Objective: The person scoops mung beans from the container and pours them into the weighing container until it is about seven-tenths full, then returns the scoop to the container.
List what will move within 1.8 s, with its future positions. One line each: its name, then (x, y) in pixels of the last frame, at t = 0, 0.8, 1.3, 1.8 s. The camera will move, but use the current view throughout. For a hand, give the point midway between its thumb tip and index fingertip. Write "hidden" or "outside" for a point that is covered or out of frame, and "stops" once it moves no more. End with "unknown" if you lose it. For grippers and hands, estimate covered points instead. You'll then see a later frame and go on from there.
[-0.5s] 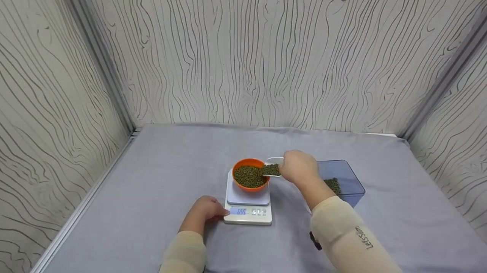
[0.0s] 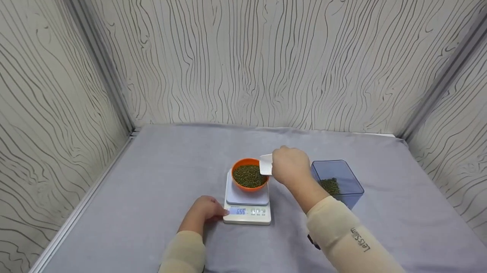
white plastic scoop: (267, 165) (277, 159) (331, 155) (329, 180)
right hand: (283, 172) (296, 166) (349, 165) (347, 186)

